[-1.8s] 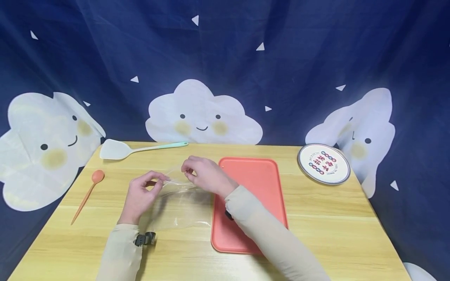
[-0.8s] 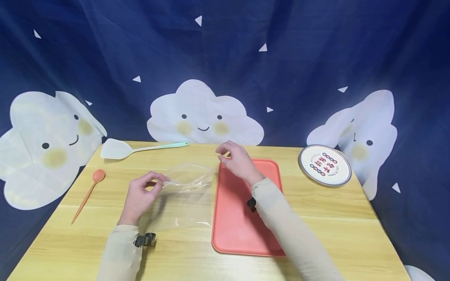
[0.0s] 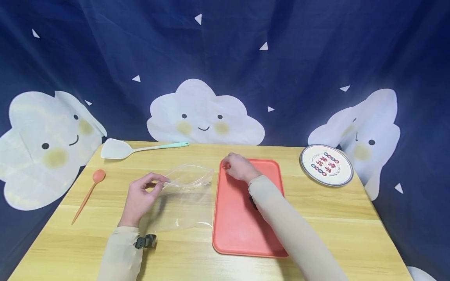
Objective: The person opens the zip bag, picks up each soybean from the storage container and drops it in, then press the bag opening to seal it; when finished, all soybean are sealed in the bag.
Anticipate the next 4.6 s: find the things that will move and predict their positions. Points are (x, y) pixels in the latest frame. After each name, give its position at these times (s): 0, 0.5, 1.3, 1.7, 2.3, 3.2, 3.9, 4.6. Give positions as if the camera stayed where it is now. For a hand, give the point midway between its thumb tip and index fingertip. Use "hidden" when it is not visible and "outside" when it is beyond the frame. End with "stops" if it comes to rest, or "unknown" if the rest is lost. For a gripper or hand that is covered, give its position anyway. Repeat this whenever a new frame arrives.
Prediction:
small soybean: (226, 165) (227, 165) (229, 164) (228, 164) (208, 164) hidden hidden hidden
right hand: (223, 169) (223, 168) (228, 165) (226, 165) (207, 167) (185, 175) (207, 165) (213, 164)

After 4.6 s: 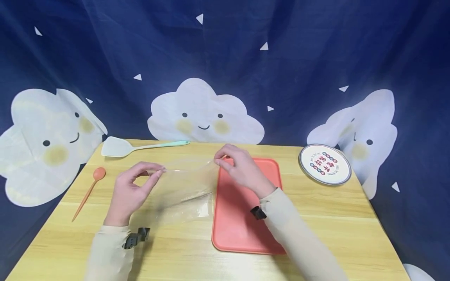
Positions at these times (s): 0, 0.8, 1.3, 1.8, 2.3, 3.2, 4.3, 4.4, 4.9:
clear plastic zip bag: (184, 192) (191, 183) (212, 195) (221, 194) (213, 198) (218, 192) (213, 186) stops
left hand: (159, 172) (154, 163) (177, 175) (188, 175) (196, 176) (194, 168) (178, 162) stops
right hand: (213, 162) (227, 156) (245, 171) (241, 168) (201, 178) (222, 168) (249, 166) (250, 167) (252, 166)

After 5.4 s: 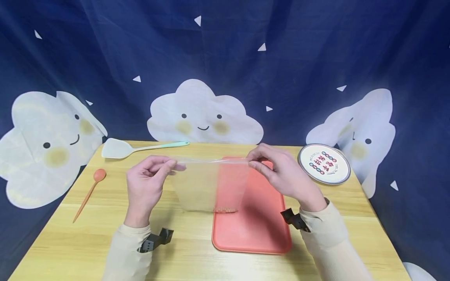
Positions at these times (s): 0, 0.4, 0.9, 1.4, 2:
clear plastic zip bag: (210, 186) (209, 186) (178, 188) (179, 196) (181, 202)
left hand: (172, 161) (166, 163) (142, 150) (155, 154) (161, 165)
right hand: (248, 165) (244, 166) (215, 160) (204, 160) (208, 167)

